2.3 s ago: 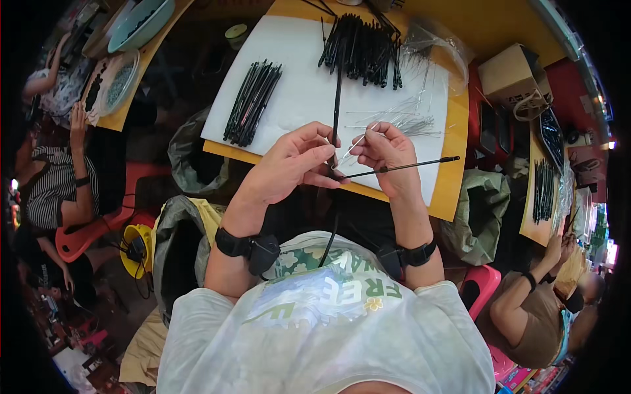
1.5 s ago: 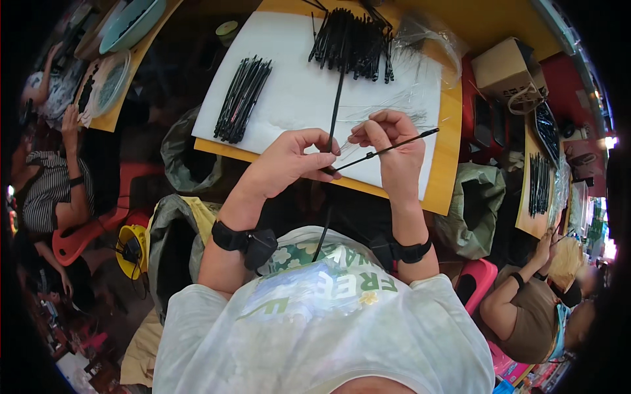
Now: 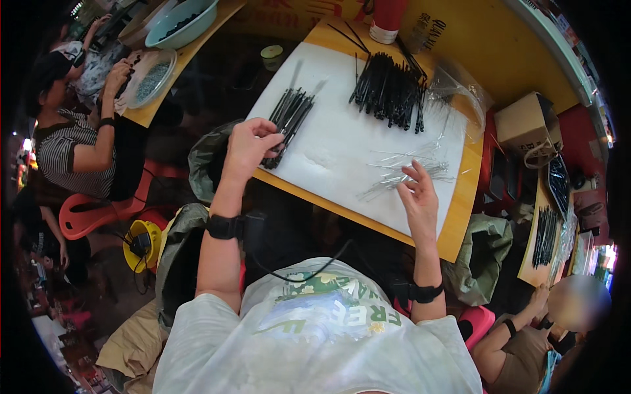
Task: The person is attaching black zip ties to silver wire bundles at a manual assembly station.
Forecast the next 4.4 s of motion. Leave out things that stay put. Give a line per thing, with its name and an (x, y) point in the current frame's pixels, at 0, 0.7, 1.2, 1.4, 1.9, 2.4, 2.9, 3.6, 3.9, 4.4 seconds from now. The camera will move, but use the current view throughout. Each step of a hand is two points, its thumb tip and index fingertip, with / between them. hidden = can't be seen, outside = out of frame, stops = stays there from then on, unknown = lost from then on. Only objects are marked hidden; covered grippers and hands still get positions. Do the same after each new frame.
black hinged rib: hidden hidden (333, 83) (324, 113) (325, 162) (324, 158) (364, 180) (354, 184) stops
thin silver wire: hidden hidden hidden hidden hidden hidden (405, 177) (371, 189) stops
left hand: (281, 136)/(277, 130) (334, 90)/(332, 95) (323, 92)/(321, 96) (315, 120)/(316, 124) (317, 181)/(318, 163) (315, 181)/(320, 168) (354, 185)/(358, 183) (349, 175)/(353, 179) (349, 178)/(355, 181) (352, 179)/(358, 181)
right hand: (399, 184)/(413, 161) (422, 198)/(424, 187) (421, 196)/(420, 189) (422, 197)/(421, 190) (421, 185)/(423, 177) (424, 182)/(423, 178) (420, 167)/(417, 166) (396, 171)/(395, 169) stops

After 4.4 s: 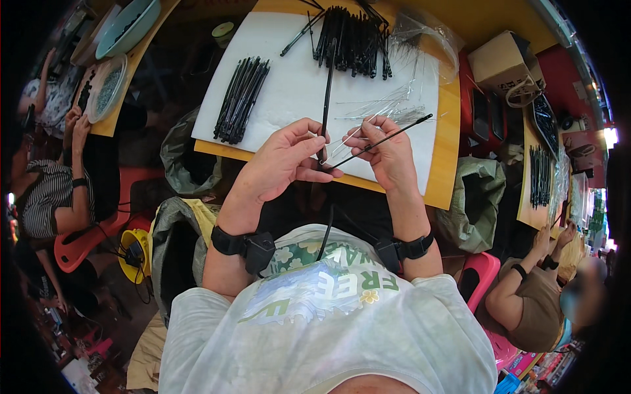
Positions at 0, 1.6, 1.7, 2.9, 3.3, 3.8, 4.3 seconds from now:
black hinged rib: (326, 144) (332, 141) (330, 139) (246, 91) hidden hidden hidden
black hinged rib: (301, 33) (301, 33) (301, 33) (301, 33) (301, 33) (298, 35) (293, 93)
left hand: (320, 137)/(327, 139) (332, 153)/(334, 149) (330, 153)/(332, 150) (243, 112)/(241, 108) (231, 106)/(227, 103) (284, 47)/(277, 46) (287, 126)/(289, 122)
right hand: (367, 122)/(366, 122) (377, 126)/(371, 115) (374, 135)/(367, 122) (375, 139)/(387, 114) (396, 147)/(399, 133) (396, 150)/(395, 141) (403, 150)/(403, 144)

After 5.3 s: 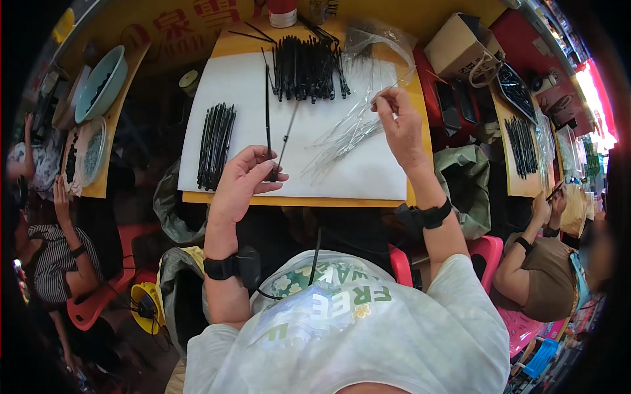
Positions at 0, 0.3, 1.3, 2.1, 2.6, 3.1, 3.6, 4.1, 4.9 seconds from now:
black hinged rib: (275, 138) (288, 149) (300, 158) (302, 163) (304, 166) (308, 170) (312, 169) (317, 156) (319, 154)
thin silver wire: (369, 108) (367, 129) (321, 161) (320, 167) (320, 168) (322, 168) (327, 168) (323, 165) hidden
left hand: (270, 162)/(274, 155) (279, 168)/(284, 162) (291, 165)/(300, 166) (293, 168)/(301, 168) (295, 172)/(304, 172) (299, 178)/(307, 175) (310, 183)/(311, 179) (311, 187)/(313, 185) (313, 190)/(313, 189)
right hand: (378, 100)/(378, 100) (378, 114)/(376, 114) (336, 144)/(335, 141) (335, 148)/(334, 147) (334, 152)/(332, 150) (332, 154)/(331, 153) (343, 147)/(341, 143) (331, 159)/(325, 148) (327, 159)/(328, 155)

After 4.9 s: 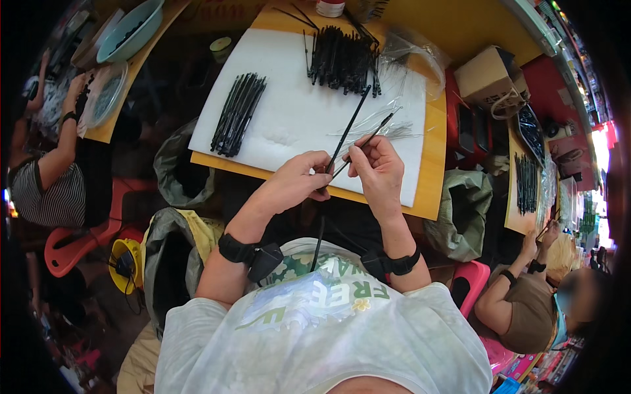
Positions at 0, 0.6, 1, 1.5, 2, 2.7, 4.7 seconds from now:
black hinged rib: (345, 143) (243, 112) hidden hidden hidden hidden hidden
black hinged rib: hidden hidden hidden (297, 56) (288, 120) (293, 142) (326, 147)
thin silver wire: hidden hidden hidden hidden hidden (362, 152) (340, 149)
left hand: (330, 177)/(330, 176) (240, 135)/(234, 130) (286, 80)/(282, 82) (287, 62)/(280, 67) (277, 139)/(276, 140) (278, 162)/(280, 157) (319, 147)/(322, 147)
right hand: (352, 149)/(354, 147) (368, 160)/(374, 142) (387, 165)/(388, 157) (384, 165)/(384, 159) (386, 168)/(387, 161) (370, 161)/(366, 156) (354, 137)/(351, 136)

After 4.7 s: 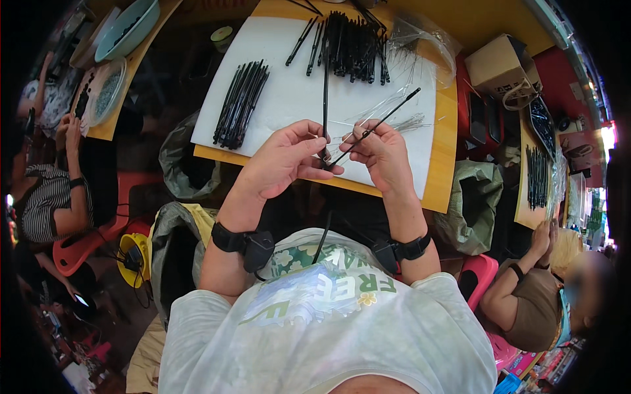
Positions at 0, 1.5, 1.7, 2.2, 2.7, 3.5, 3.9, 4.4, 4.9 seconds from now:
black hinged rib: (329, 138) (342, 137) (346, 134) (232, 99) hidden hidden hidden hidden hidden
black hinged rib: (301, 41) (301, 41) (301, 41) (301, 41) (301, 41) (285, 90) (303, 131) (286, 113) (288, 117)
left hand: (322, 138)/(326, 138) (333, 160)/(335, 161) (336, 160)/(338, 160) (229, 120)/(224, 113) (261, 83)/(254, 79) (265, 105)/(268, 108) (280, 148)/(284, 144) (277, 149)/(282, 136) (279, 153)/(282, 137)
right hand: (359, 126)/(356, 126) (366, 138)/(364, 133) (363, 135)/(363, 129) (377, 139)/(388, 118) (390, 148)/(393, 134) (395, 149)/(391, 141) (378, 127)/(380, 125) (380, 127)/(378, 121) (377, 132)/(376, 128)

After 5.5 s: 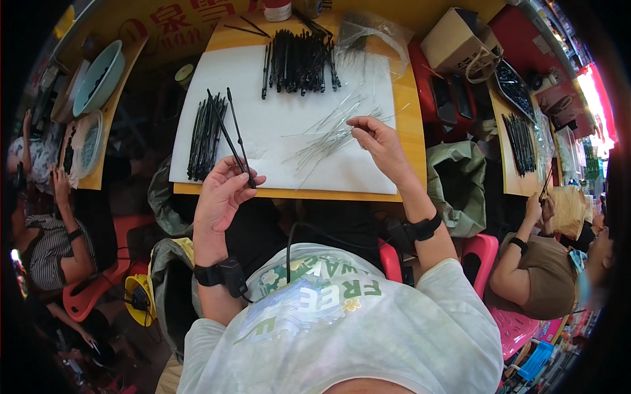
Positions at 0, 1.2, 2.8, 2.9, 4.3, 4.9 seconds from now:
black hinged rib: (235, 141) (296, 168) (296, 167) (297, 166) (298, 147) (294, 146)
thin silver wire: (337, 130) (313, 162) (314, 163) (314, 165) (305, 167) hidden
left hand: (246, 173)/(244, 160) (288, 162)/(296, 161) (296, 178)/(299, 169) (297, 178)/(298, 170) (288, 184)/(291, 182) (286, 177)/(289, 176)
right hand: (353, 132)/(352, 130) (320, 154)/(320, 153) (326, 150)/(325, 146) (326, 152)/(325, 147) (315, 156)/(309, 153) (306, 151)/(310, 137)

